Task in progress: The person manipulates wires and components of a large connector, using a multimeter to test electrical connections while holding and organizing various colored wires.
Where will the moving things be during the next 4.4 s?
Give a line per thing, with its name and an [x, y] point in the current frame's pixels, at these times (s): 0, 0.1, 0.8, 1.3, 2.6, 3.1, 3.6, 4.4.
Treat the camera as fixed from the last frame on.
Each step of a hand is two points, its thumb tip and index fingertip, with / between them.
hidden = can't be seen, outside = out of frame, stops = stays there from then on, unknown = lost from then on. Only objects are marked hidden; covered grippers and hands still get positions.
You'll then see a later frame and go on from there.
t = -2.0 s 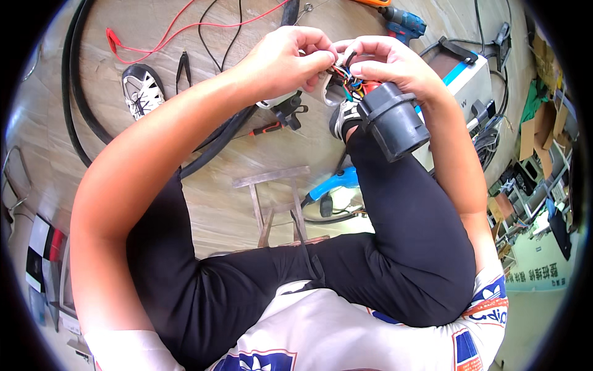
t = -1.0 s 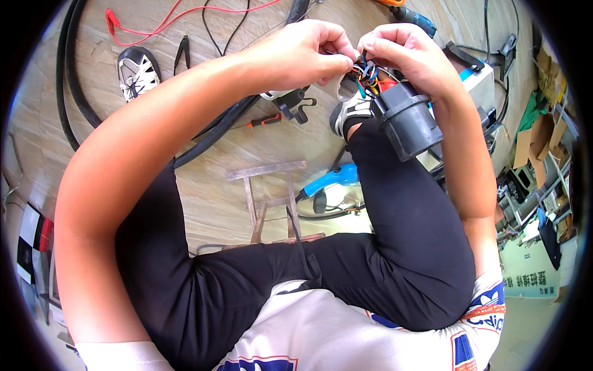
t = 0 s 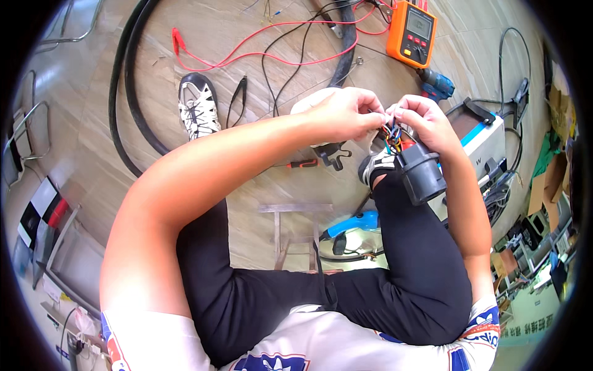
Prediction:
large black and white charging connector with colored wires: [409, 160] [406, 160] [401, 150] [400, 150] [395, 152] [394, 148] [401, 150] [403, 154]
black alligator clip test lead: [241, 90] [241, 90] [241, 85] [240, 85] [236, 82] [240, 80] [253, 93] [253, 93]
left hand: [385, 122]/[379, 122] [385, 122]/[379, 121] [240, 93]/[229, 93] [266, 102]/[256, 103] [251, 90]/[252, 84] [260, 99]/[253, 93] [372, 139]/[368, 136] [379, 129]/[376, 126]
right hand: [394, 112]/[392, 118] [393, 110]/[391, 117] [396, 106]/[394, 115] [392, 103]/[387, 113] [391, 100]/[385, 109] [390, 98]/[383, 105] [396, 97]/[388, 106] [396, 101]/[390, 112]

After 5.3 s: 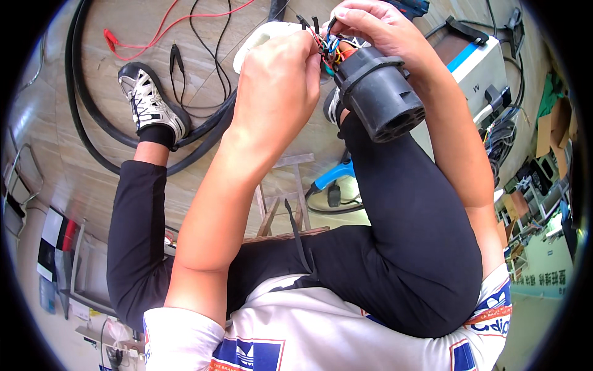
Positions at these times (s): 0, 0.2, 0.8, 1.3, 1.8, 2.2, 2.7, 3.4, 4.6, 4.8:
black alligator clip test lead: [175, 58] [175, 58] [175, 58] [175, 58] [175, 58] [175, 58] [175, 58] hidden [296, 83] [298, 82]
left hand: [317, 54]/[311, 54] [318, 52]/[312, 54] [319, 50]/[313, 48] [306, 56]/[302, 54] [305, 59]/[305, 54] [302, 57]/[308, 49] [305, 54]/[309, 48] [202, 49]/[184, 46] [292, 112]/[288, 99] [299, 110]/[290, 95]
right hand: [339, 13]/[331, 29] [338, 15]/[332, 30] [339, 18]/[333, 33] [343, 12]/[331, 24] [344, 18]/[333, 30] [344, 20]/[335, 32] [345, 24]/[336, 35] [341, 25]/[340, 31] [342, 20]/[338, 27] [341, 19]/[337, 27]

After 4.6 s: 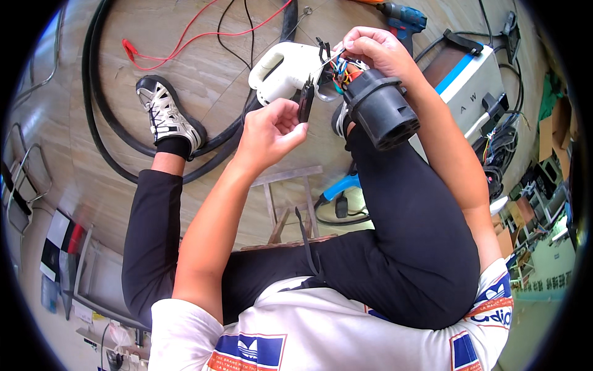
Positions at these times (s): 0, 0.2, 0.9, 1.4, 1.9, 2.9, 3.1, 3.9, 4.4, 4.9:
large black and white charging connector with colored wires: [359, 92] [358, 92] [359, 89] [358, 90] [362, 90] [353, 95] [348, 95] [343, 94] [347, 88] [347, 89]
red alligator clip test lead: [129, 48] [129, 48] [129, 48] [129, 48] [164, 29] [159, 25] stops
left hand: [302, 126]/[298, 115] [308, 124]/[300, 111] [310, 121]/[290, 96] [137, 49]/[122, 64] [165, 37]/[157, 32] [210, 9]/outside outside [144, 145]/[151, 112] [162, 281]/[144, 234] [164, 280]/[150, 230]
right hand: [345, 42]/[342, 49] [345, 41]/[341, 48] [347, 46]/[340, 45] [348, 51]/[343, 50] [353, 48]/[347, 48] [338, 47]/[332, 50] [332, 48]/[327, 52] [324, 46]/[319, 48] [330, 45]/[324, 45] [332, 39]/[324, 44]

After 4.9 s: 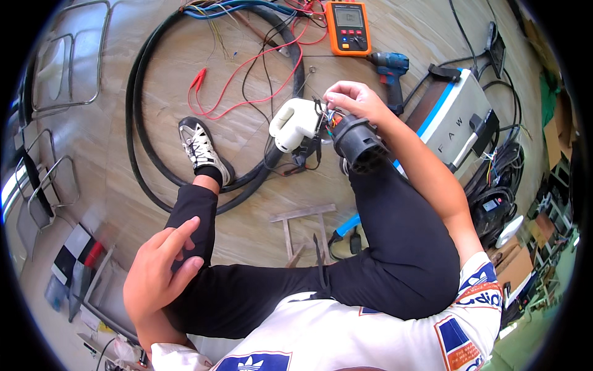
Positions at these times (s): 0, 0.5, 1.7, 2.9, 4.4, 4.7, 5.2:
black alligator clip test lead: [316, 147] [316, 147] hidden [292, 129] [294, 131] [290, 126] [290, 126]
left hand: [196, 262]/[195, 221] [243, 215]/[243, 190] [312, 114]/[307, 116] [299, 148]/[284, 137] [295, 152]/[288, 130] [248, 128]/[243, 116] [199, 93]/[186, 86]
right hand: [327, 96]/[324, 99] [333, 87]/[325, 98] [331, 99]/[324, 95] [339, 96]/[339, 97] [338, 100]/[337, 100] [338, 102]/[336, 101] [339, 109]/[338, 108]

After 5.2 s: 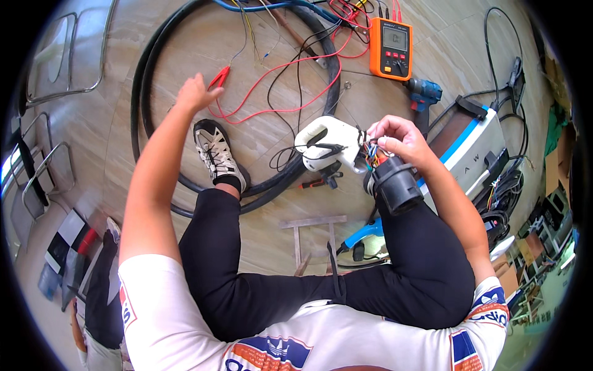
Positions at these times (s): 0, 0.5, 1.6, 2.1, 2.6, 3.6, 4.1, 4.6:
large black and white charging connector with colored wires: [380, 168] [379, 169] [374, 175] stops
red alligator clip test lead: [220, 78] [215, 84] outside outside stops
left hand: [216, 91]/[201, 81] [211, 98]/[203, 94] outside outside outside stops
right hand: [379, 142]/[376, 138] [377, 143]/[376, 141] [372, 158]/[369, 154] stops

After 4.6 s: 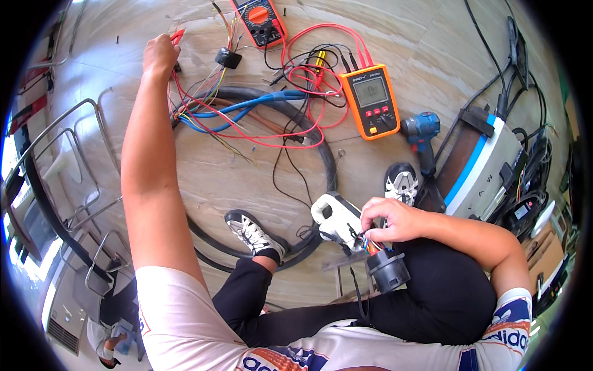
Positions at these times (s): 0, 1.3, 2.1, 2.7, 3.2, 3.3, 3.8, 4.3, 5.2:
red alligator clip test lead: [177, 37] [151, 108] [175, 40] [179, 45] [185, 44] [185, 44] [185, 44] [185, 44] [178, 43]
left hand: [175, 46]/[169, 44] [155, 115]/[146, 109] [169, 45]/[168, 45] [183, 53]/[167, 48] [350, 156]/[372, 132] [349, 151]/[370, 129] [295, 84]/[295, 75] [191, 59]/[167, 56] [179, 51]/[168, 56]

